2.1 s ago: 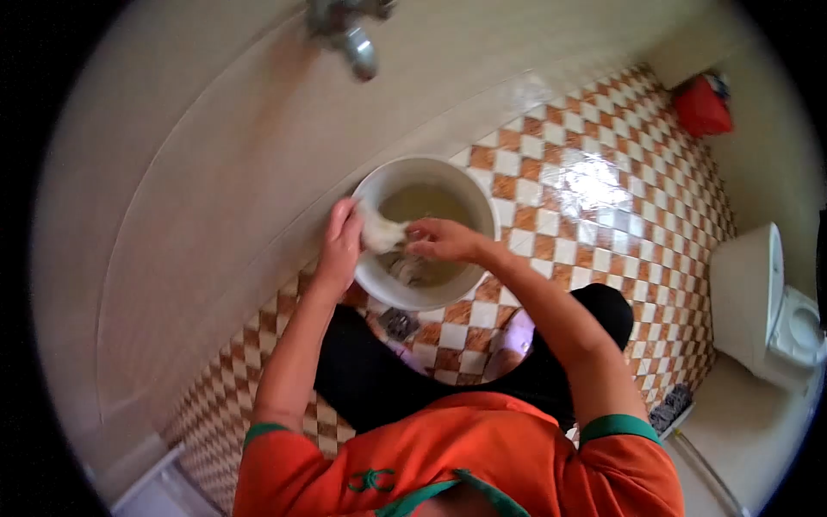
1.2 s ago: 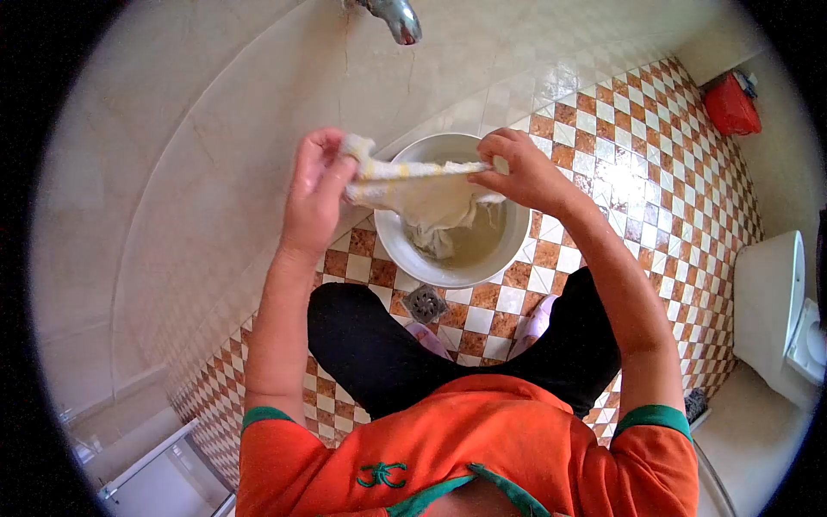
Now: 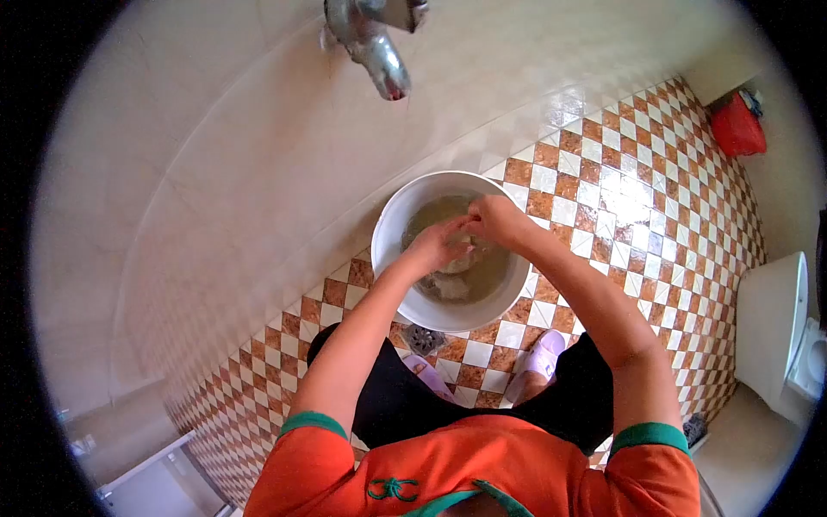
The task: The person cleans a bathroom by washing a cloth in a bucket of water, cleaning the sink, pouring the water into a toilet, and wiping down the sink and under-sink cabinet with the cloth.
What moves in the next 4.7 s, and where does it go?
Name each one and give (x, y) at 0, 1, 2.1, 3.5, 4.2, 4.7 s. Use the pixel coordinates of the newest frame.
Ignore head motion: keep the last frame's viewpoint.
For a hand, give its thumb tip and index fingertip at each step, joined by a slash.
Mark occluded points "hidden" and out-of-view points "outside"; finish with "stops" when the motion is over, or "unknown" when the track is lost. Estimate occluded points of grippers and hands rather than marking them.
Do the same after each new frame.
left hand: (462, 244)/(459, 230) (421, 209)/(423, 211) (434, 215)/(441, 220) (443, 248)/(437, 245) (639, 253)/(651, 202) unknown
right hand: (473, 222)/(474, 220) (479, 210)/(474, 221) (482, 201)/(477, 208) (559, 164)/(550, 167) (655, 226)/(638, 222) unknown

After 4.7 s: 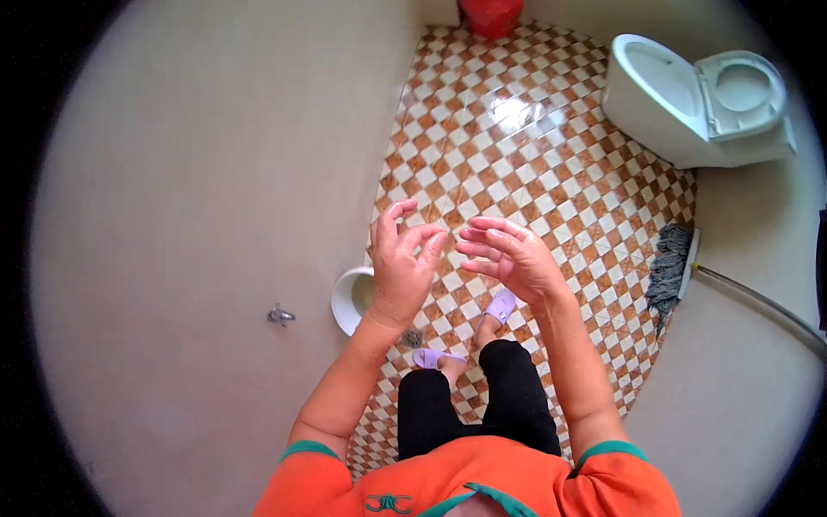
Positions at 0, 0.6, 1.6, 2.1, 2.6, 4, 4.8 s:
left hand: (441, 239)/(436, 231) (724, 80)/(711, 72) (636, 88)/(626, 91) (669, 80)/(661, 75) (699, 73)/(692, 67) (693, 69)/(692, 69) (666, 55)/(664, 54)
right hand: (492, 230)/(475, 224) (732, 95)/(723, 86) (682, 81)/(684, 84) (695, 78)/(695, 82) (713, 77)/(705, 80) (717, 65)/(710, 66) (689, 56)/(686, 51)

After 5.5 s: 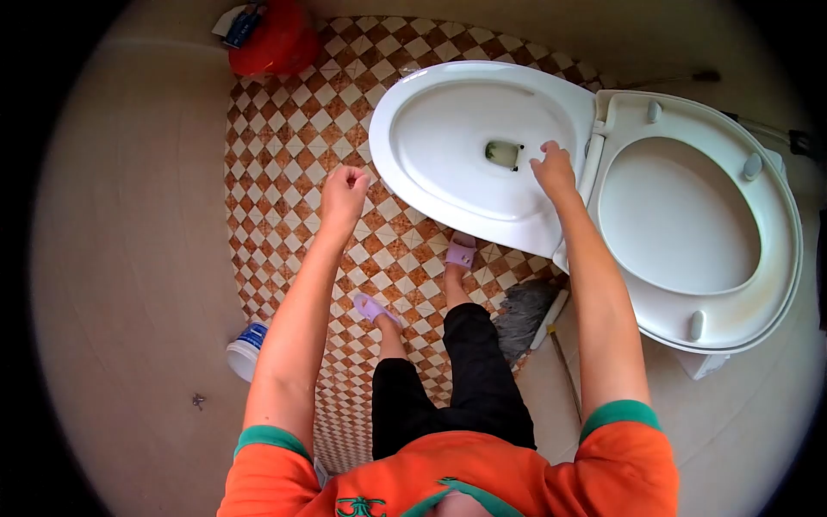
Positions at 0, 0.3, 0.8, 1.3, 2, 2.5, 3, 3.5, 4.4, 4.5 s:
left hand: (367, 175)/(363, 177) (379, 176)/(376, 175) (454, 209)/(452, 196) (489, 175)/(489, 171) (401, 194)/(409, 170) (397, 200)/(404, 175) (377, 201)/(372, 171) (366, 257)/(358, 235) (531, 209)/(533, 194) (527, 193)/(527, 184)
right hand: (537, 161)/(547, 148) (546, 166)/(551, 166) (544, 193)/(536, 193) (540, 200)/(535, 191) (524, 215)/(523, 207) (427, 182)/(417, 168) (500, 172)/(505, 144) (546, 163)/(554, 157) (561, 206)/(550, 200) (567, 202)/(558, 189)

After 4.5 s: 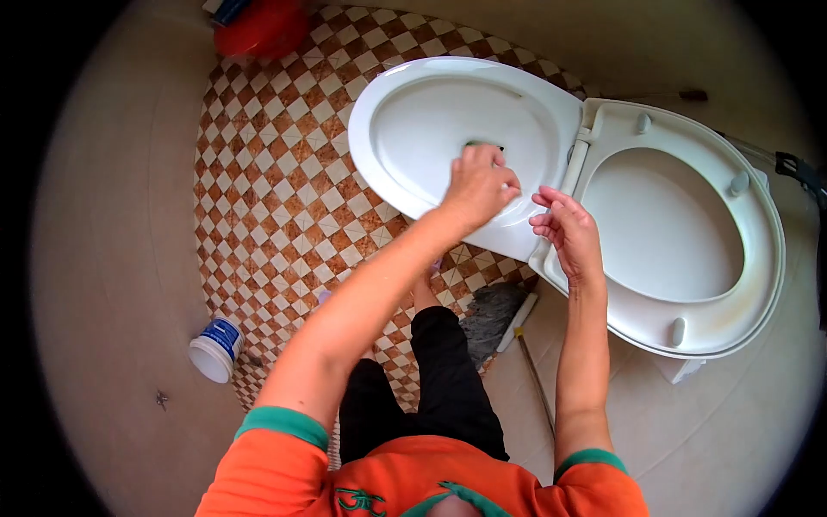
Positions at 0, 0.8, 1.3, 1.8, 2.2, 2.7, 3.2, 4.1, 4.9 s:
left hand: (513, 194)/(513, 185) (390, 183)/(385, 158) (367, 194)/(364, 161) (376, 186)/(377, 154) (354, 196)/(346, 160) (375, 191)/(381, 151) (349, 208)/(334, 172) (484, 211)/(476, 180) (477, 162)/(540, 160)
right hand: (555, 205)/(545, 192) (503, 228)/(507, 210) (439, 198)/(439, 179) (392, 172)/(394, 164) (503, 174)/(515, 156) (400, 171)/(400, 165) (522, 171)/(533, 156) (581, 197)/(553, 201) (485, 254)/(539, 194)

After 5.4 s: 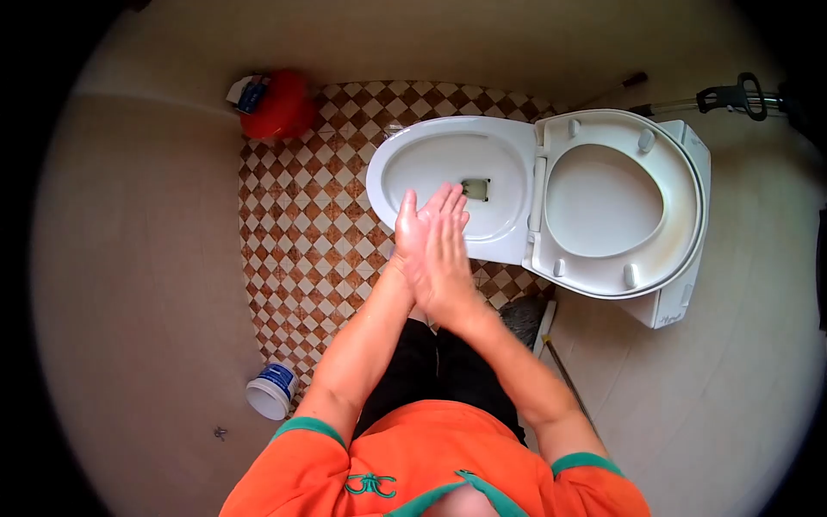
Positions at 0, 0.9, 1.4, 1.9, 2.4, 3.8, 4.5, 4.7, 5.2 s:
left hand: (413, 190)/(455, 187) (402, 176)/(463, 178) (372, 179)/(444, 182) (378, 172)/(431, 175) (384, 194)/(399, 195) (398, 220)/(402, 218) (382, 248)/(386, 247) (384, 238)/(389, 237) (385, 250)/(390, 250)
right hand: (415, 252)/(446, 209) (432, 253)/(450, 209) (452, 224)/(457, 198) (432, 216)/(433, 212) (479, 190)/(488, 195) (507, 190)/(506, 189) (494, 189)/(495, 172) (493, 191)/(493, 182) (499, 199)/(501, 203)

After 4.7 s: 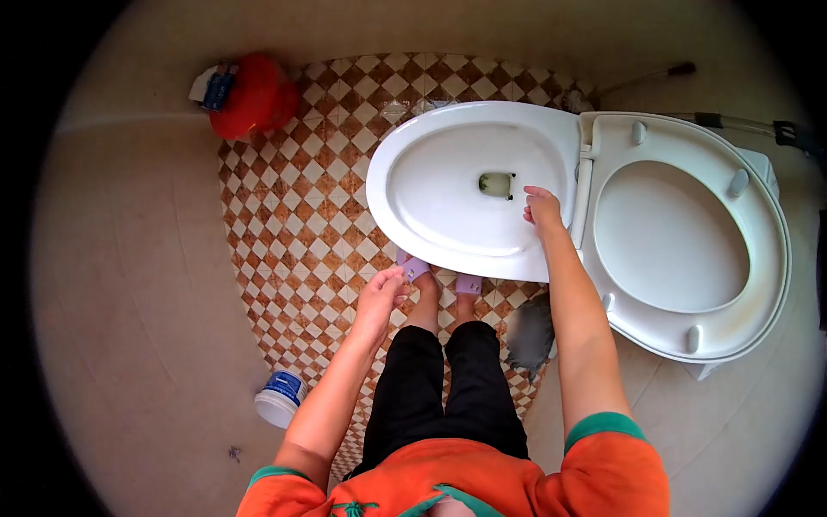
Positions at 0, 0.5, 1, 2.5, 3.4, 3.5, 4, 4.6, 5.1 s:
off-white cleaning cloth: hidden hidden hidden (279, 425) (279, 410) (278, 414) (282, 398) stops
left hand: (399, 277)/(404, 272) (400, 290)/(406, 286) (376, 324)/(383, 316) (288, 449)/(291, 442) (277, 402)/(276, 395) (275, 405)/(273, 401) (289, 404)/(287, 401) (274, 407)/(275, 399) (285, 402)/(283, 398)
right hand: (527, 199)/(526, 186) (534, 208)/(535, 210) (531, 220)/(525, 228) (273, 420)/(267, 415) (275, 423)/(277, 419) (277, 426)/(278, 421) (272, 395)/(269, 389) (275, 413)/(279, 407) (269, 406)/(265, 398)

